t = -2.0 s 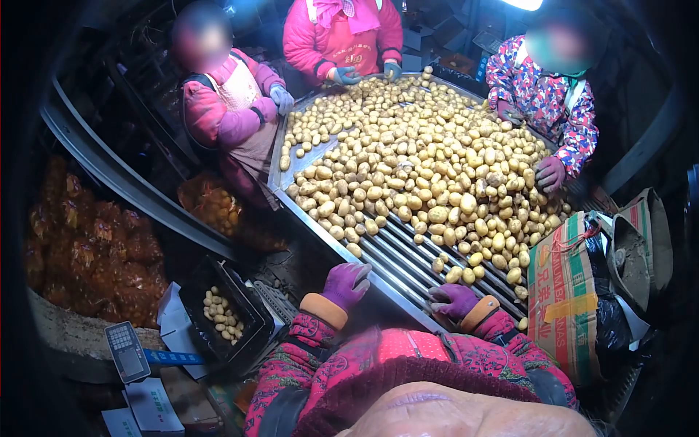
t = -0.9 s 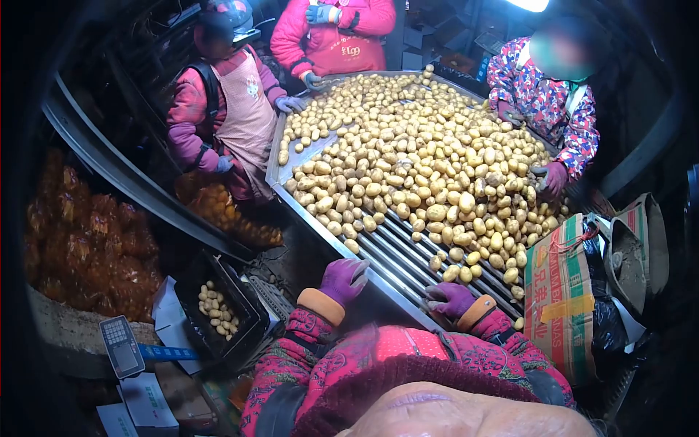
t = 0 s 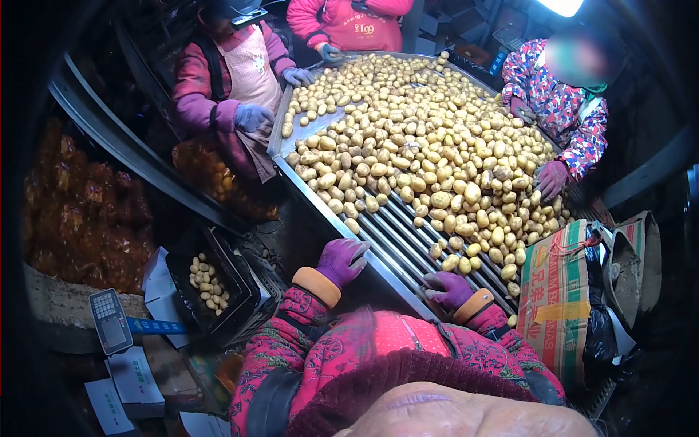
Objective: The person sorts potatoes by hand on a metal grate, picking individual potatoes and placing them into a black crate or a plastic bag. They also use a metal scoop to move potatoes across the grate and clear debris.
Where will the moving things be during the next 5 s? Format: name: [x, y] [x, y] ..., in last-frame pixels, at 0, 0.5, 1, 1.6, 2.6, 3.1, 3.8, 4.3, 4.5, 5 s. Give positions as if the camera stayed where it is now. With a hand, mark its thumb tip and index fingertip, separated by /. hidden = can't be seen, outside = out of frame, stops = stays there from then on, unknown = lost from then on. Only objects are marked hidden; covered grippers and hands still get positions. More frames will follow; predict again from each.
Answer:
left hand: [365, 260]/[368, 245] [364, 262]/[367, 246] [364, 261]/[367, 244] [370, 269]/[377, 253] [407, 280]/[416, 267] [406, 267]/[419, 251] [427, 249]/[441, 236] [437, 235]/[448, 231] [422, 232]/[430, 230] [409, 262]/[423, 252]
right hand: [428, 294]/[427, 279] [428, 295]/[427, 279] [428, 295]/[426, 279] [428, 296]/[427, 279] [428, 295]/[427, 279] [431, 297]/[430, 281] [509, 210]/[521, 209] [465, 275]/[477, 259] [469, 279]/[480, 261] [598, 242]/[580, 229]

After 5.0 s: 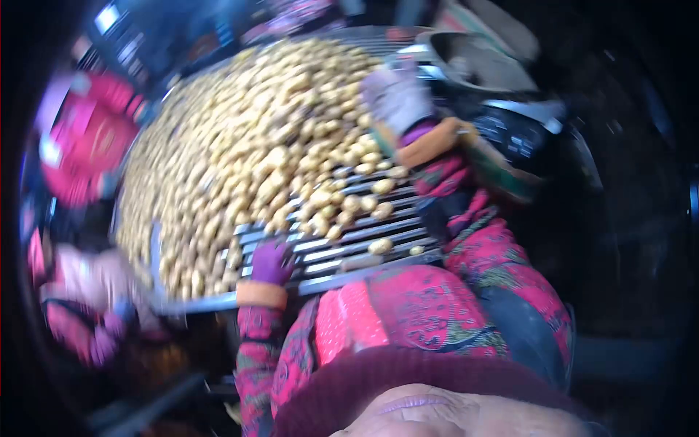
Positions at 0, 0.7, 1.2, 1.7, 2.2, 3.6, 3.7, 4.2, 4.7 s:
metal scoop: [475, 63] [399, 48] [236, 248] [234, 258] [245, 258] stops
left hand: [294, 259]/[292, 242] [278, 287]/[271, 276] [256, 288]/[266, 280] [237, 311]/[247, 300] [239, 325]/[226, 323] [320, 247]/[313, 229] stops
right hand: [407, 60]/[375, 73] [353, 76]/[333, 78] [267, 287]/[270, 301] [264, 316]/[268, 323] [311, 271]/[297, 271] [299, 136]/[294, 118] [285, 135]/[276, 115] [331, 197]/[322, 182] [308, 131]/[307, 107]

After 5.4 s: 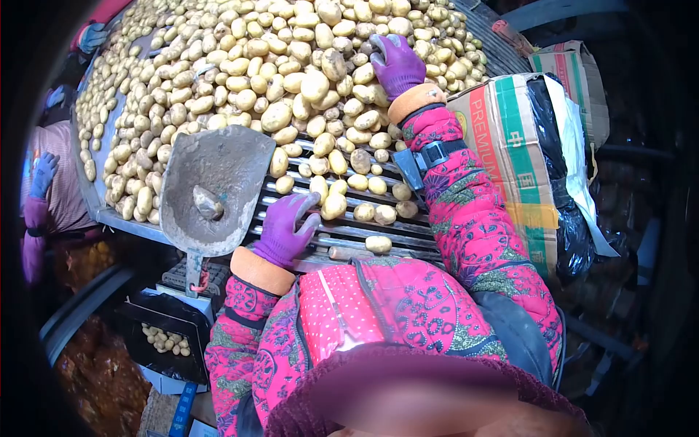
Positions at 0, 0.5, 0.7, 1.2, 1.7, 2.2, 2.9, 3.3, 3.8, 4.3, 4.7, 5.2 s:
metal scoop: [213, 191] [213, 191] [213, 191] [214, 192] [174, 198] [185, 186] [198, 178] [206, 180] [238, 186] [202, 185] [188, 177] [193, 172]
small dark dirt clod: hidden hidden [383, 51] [211, 184] [174, 192] [185, 179] [197, 171] [204, 171] [235, 176] hidden hidden hidden
left hand: [314, 219]/[316, 197] [213, 259]/[195, 244] [181, 276]/[157, 264] [214, 268]/[208, 260] [196, 278]/[196, 269] [201, 262]/[200, 254] [209, 255]/[209, 246] [216, 261]/[213, 252] [232, 267]/[229, 262] [210, 261]/[209, 252] [199, 256]/[197, 245] [202, 254]/[202, 244]
right hand: [373, 57]/[374, 35] [371, 55]/[371, 38] [382, 58]/[384, 42] [274, 173]/[264, 136] [304, 101]/[309, 68] [346, 90]/[348, 70] [363, 126]/[369, 113] [339, 78]/[349, 54] [337, 93]/[341, 76] [356, 100]/[362, 81] [341, 119]/[350, 93] [347, 114]/[350, 92]

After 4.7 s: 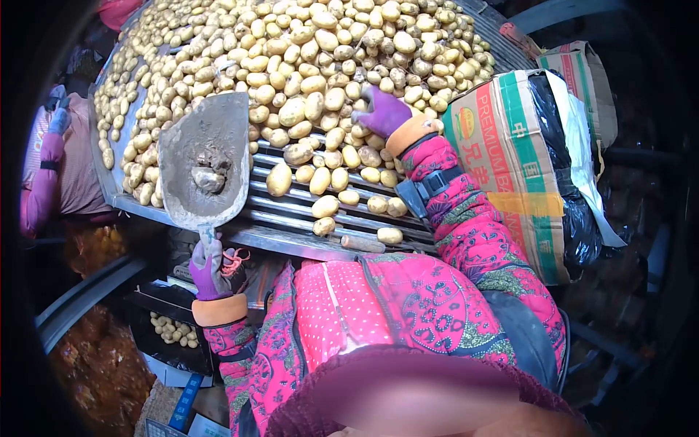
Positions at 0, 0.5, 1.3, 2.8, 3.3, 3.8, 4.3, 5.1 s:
metal scoop: [206, 164] [212, 159] [212, 157] [223, 162] [232, 165] [169, 225] [135, 300] [210, 172]
left hand: [213, 239]/[211, 230] [216, 237]/[216, 229] [214, 235]/[215, 227] [224, 241]/[221, 233] [227, 244]/[227, 238] [202, 297]/[204, 286] [191, 348]/[189, 337] [220, 259]/[219, 246]
right hand: [354, 115]/[363, 91] [360, 109]/[362, 89] [362, 92]/[367, 69] [362, 84]/[356, 69] [376, 106]/[372, 88] [346, 150]/[330, 126] [271, 324]/[232, 298] [373, 83]/[374, 60]

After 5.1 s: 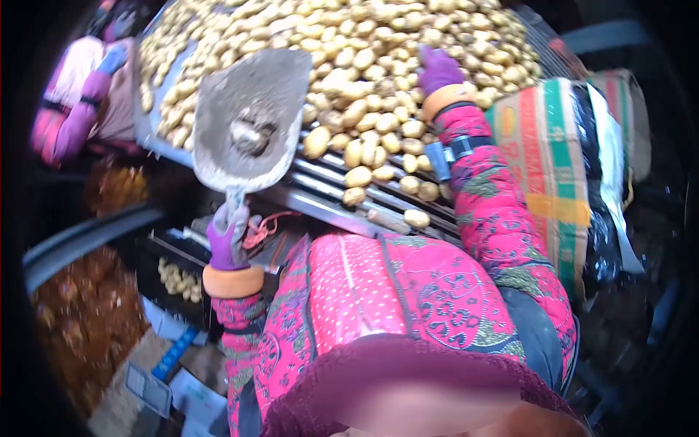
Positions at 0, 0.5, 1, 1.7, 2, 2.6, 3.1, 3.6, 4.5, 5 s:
metal scoop: [249, 122] [248, 140] [182, 165] [247, 96] [191, 103] [188, 88] [183, 93] stops
muddy dark potato: hidden [265, 132] [195, 147] [261, 89] [201, 98] [196, 80] [193, 84] hidden hidden hidden
left hand: [241, 208]/[243, 197] [240, 212]/[246, 204] [193, 239]/[199, 227] [231, 168]/[242, 164] [192, 168]/[198, 161] [187, 146]/[193, 144] [170, 160]/[165, 151] [274, 169]/[269, 148] [361, 191]/[372, 174] [371, 144]/[382, 134]
right hand: [419, 71]/[422, 49] [405, 102]/[404, 77] [291, 260]/[262, 232] [416, 110]/[426, 87] [388, 109]/[400, 78] [379, 125]/[380, 106] [348, 100]/[350, 74] [369, 195]/[363, 169] [418, 193]/[424, 166] [436, 175]/[442, 156]

